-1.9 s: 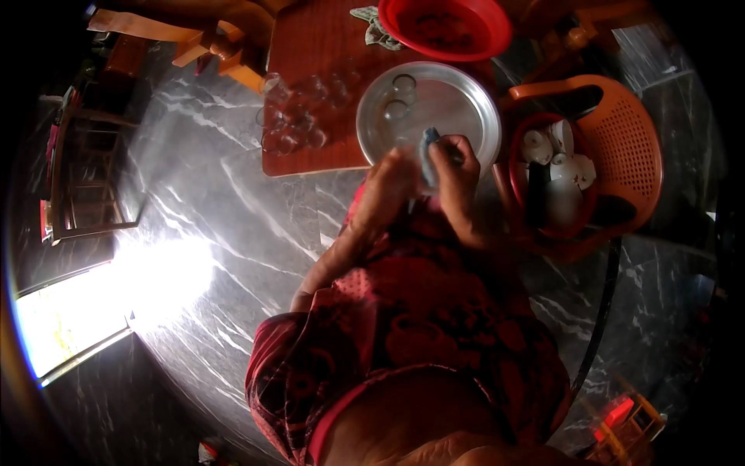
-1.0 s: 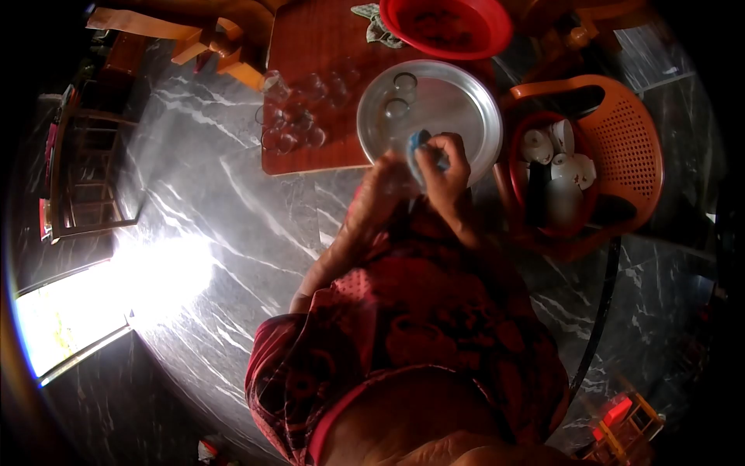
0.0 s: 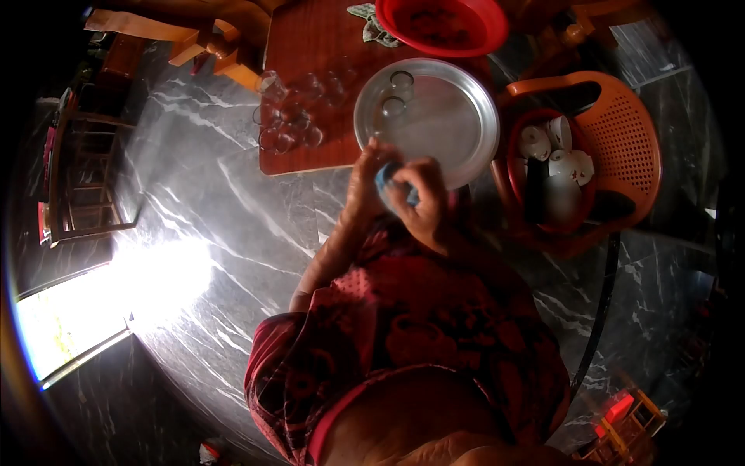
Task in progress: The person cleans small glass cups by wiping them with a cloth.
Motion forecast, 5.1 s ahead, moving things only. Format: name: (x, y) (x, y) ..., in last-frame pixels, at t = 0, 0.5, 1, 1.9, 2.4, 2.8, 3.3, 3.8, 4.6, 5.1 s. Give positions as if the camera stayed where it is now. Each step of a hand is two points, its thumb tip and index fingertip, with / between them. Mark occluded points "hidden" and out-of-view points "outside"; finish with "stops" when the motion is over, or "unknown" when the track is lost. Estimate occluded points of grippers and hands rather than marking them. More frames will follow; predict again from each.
blue checked cloth: (390, 183) (411, 150) (384, 184) (402, 175) (409, 174) (449, 180) (446, 196) (440, 199) (416, 212) (417, 195)
small clear glass cup: (387, 174) (396, 173) (383, 181) (385, 175) (394, 176) (396, 153) (375, 130) (379, 115) (387, 103) (387, 103)
small clear glass cup: (312, 137) (312, 137) (312, 137) (312, 137) (312, 137) (312, 137) (312, 137) (312, 137) (309, 138) (327, 144)
left hand: (365, 143)/(390, 148) (364, 156)/(387, 161) (367, 144)/(393, 149) (360, 144)/(400, 159) (375, 148)/(405, 164) (406, 164)/(404, 160) (400, 147)/(380, 122) (399, 127)/(382, 102) (327, 134)/(294, 140) (342, 143)/(314, 137)
right hand: (392, 187)/(400, 179) (412, 143)/(421, 139) (387, 194)/(389, 172) (399, 186)/(408, 157) (404, 172)/(416, 156) (457, 158)/(450, 162) (455, 176)/(448, 176) (453, 182)/(441, 180) (436, 203)/(414, 192) (442, 181)/(425, 171)

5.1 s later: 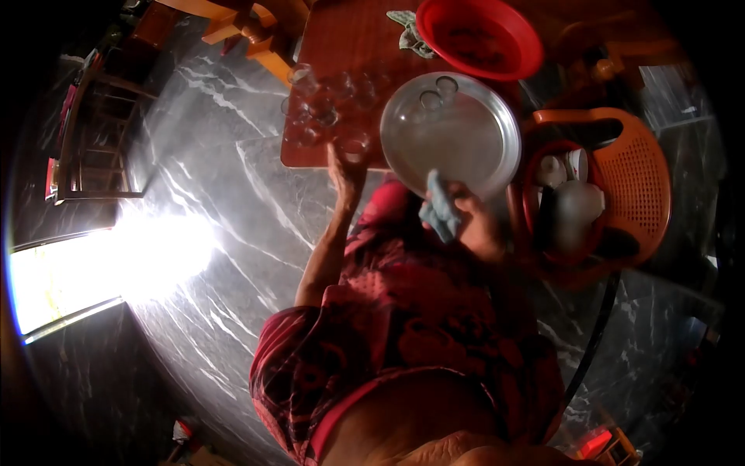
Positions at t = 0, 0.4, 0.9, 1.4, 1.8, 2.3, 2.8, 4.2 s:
blue checked cloth: (438, 209) (448, 176) (446, 204) (458, 210) (451, 195) (453, 207) (449, 201) (455, 205)
small clear glass cup: (354, 146) (416, 176) (422, 190) (446, 196) (443, 191) (440, 201) (434, 196) (440, 201)
left hand: (369, 146)/(341, 136) (418, 184)/(413, 153) (418, 181)/(426, 168) (456, 195)/(456, 183) (459, 203)/(440, 172) (431, 173)/(436, 183) (430, 181)/(428, 175) (433, 188)/(426, 175)
right hand: (464, 198)/(448, 187) (451, 186)/(452, 154) (463, 210)/(460, 182) (463, 202)/(458, 178) (446, 199)/(447, 176) (451, 210)/(450, 180) (453, 199)/(451, 169) (449, 202)/(448, 179)

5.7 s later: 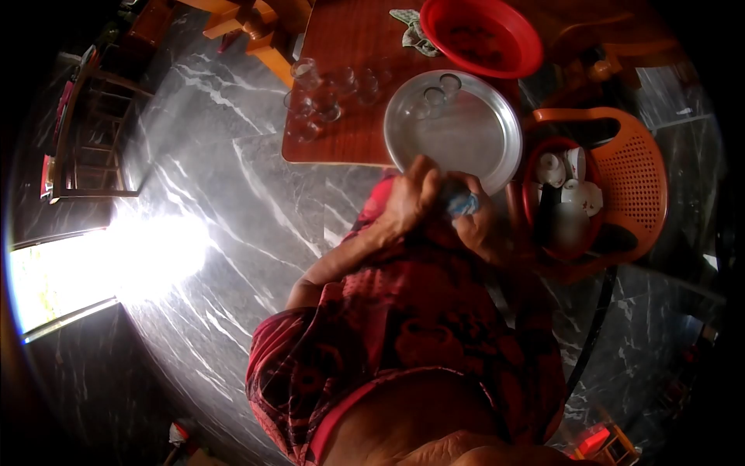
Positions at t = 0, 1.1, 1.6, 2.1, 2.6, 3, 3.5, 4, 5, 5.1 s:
blue checked cloth: (462, 204) (450, 214) (464, 208) (491, 179) (440, 201) (432, 196) (442, 192) (438, 187) (471, 190) (471, 192)
small clear glass cup: (448, 196) (441, 202) (454, 201) (448, 187) (449, 172) (438, 176) (447, 176) (444, 179) (455, 202) (456, 203)
left hand: (436, 174)/(436, 172) (433, 178)/(438, 182) (452, 205)/(445, 181) (444, 200)/(438, 172) (422, 154)/(448, 166) (421, 159)/(444, 163) (449, 179)/(450, 171) (419, 160)/(447, 174) (433, 210)/(452, 182) (443, 211)/(459, 181)
right hand: (455, 206)/(451, 176) (450, 215)/(452, 185) (465, 184)/(445, 190) (509, 177)/(501, 158) (442, 219)/(448, 183) (425, 213)/(445, 161) (446, 174)/(450, 159) (423, 203)/(446, 160) (459, 185)/(458, 182) (466, 182)/(464, 180)

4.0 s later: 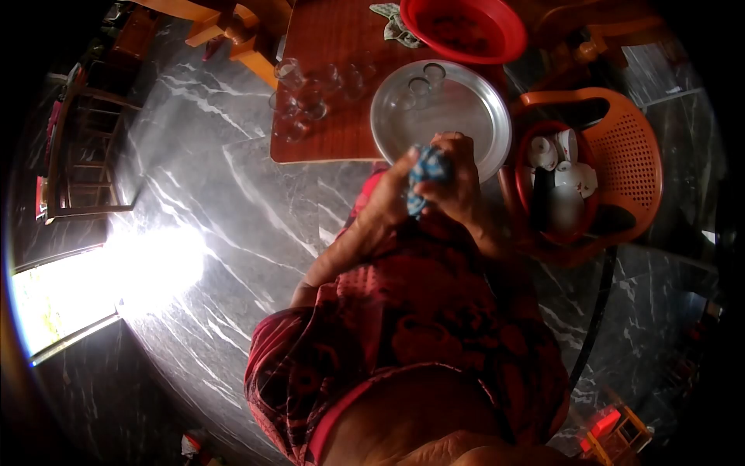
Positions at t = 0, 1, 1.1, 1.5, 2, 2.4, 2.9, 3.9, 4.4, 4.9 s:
blue checked cloth: (426, 175) (461, 176) (461, 178) (464, 170) (466, 180) (471, 174) (468, 186) (479, 174) (467, 190) (470, 185)
small clear glass cup: (433, 167) (446, 189) (446, 190) (442, 184) (440, 175) (450, 187) (444, 182) (444, 178) (442, 179) (449, 184)
left hand: (406, 149)/(436, 162) (425, 199)/(441, 170) (434, 200)/(448, 167) (425, 160)/(439, 166) (444, 190)/(436, 156) (446, 197)/(452, 166) (438, 166)/(445, 176) (450, 192)/(445, 151) (442, 186)/(444, 164) (436, 195)/(448, 163)
right hand: (412, 192)/(433, 147) (449, 172)/(448, 169) (455, 168)/(453, 166) (469, 167)/(466, 155) (463, 189)/(460, 161) (484, 175)/(467, 158) (467, 194)/(471, 160) (488, 170)/(478, 159) (462, 201)/(466, 172) (478, 180)/(465, 166)

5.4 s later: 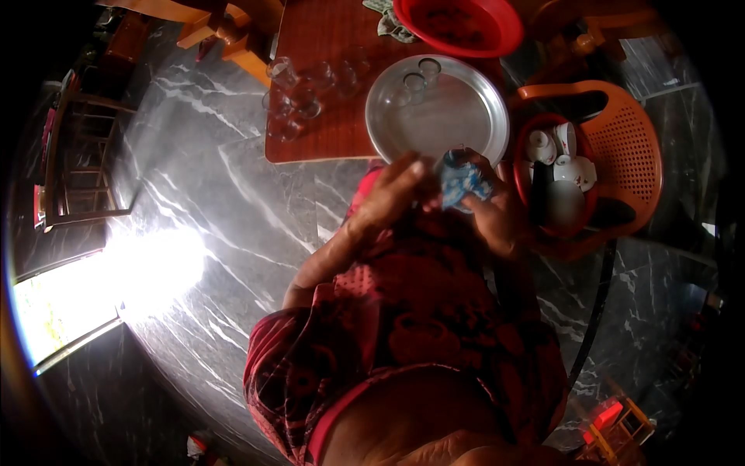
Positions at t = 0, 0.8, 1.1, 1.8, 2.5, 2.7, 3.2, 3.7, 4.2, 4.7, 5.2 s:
blue checked cloth: (461, 183) (462, 180) (466, 170) (465, 180) (466, 186) (452, 188) (452, 167) (457, 184) (470, 184) (467, 196) (470, 187)
small clear glass cup: (434, 183) (443, 184) (438, 175) (445, 183) (412, 152) (429, 171) (436, 181) (444, 180) (442, 190) (449, 195) (441, 180)
left hand: (419, 164)/(437, 165) (427, 196)/(445, 167) (435, 177)/(431, 155) (433, 190)/(448, 165) (387, 137)/(412, 127) (410, 139)/(440, 154) (431, 173)/(437, 167) (441, 169)/(444, 162) (438, 174)/(444, 171) (450, 215)/(451, 168) (451, 209)/(436, 158)
right hand: (460, 191)/(463, 155) (467, 172)/(458, 165) (474, 168)/(464, 152) (471, 168)/(460, 161) (480, 186)/(459, 172) (442, 201)/(458, 148) (454, 157)/(449, 143) (446, 190)/(456, 152) (469, 171)/(480, 150) (481, 168)/(461, 176) (462, 209)/(468, 157)

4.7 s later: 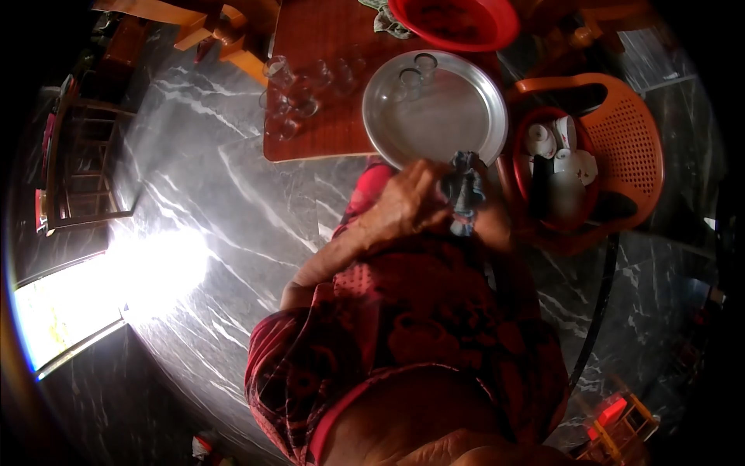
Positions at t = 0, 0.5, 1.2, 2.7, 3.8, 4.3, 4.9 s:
blue checked cloth: (464, 190) (467, 181) (481, 172) (462, 210) (453, 168) (451, 184) (452, 190)
small clear glass cup: (446, 190) (437, 174) (446, 172) (451, 187) (438, 180) stops
left hand: (448, 210)/(447, 162) (447, 204)/(431, 152) (452, 184)/(437, 143) (434, 166)/(431, 151) (424, 186)/(432, 168) (434, 174)/(431, 164) (442, 180)/(436, 159)
right hand: (478, 162)/(458, 170) (458, 203)/(464, 150) (470, 168)/(474, 155) (464, 190)/(462, 170) (461, 170)/(457, 168) (440, 189)/(450, 160) (459, 173)/(447, 164)

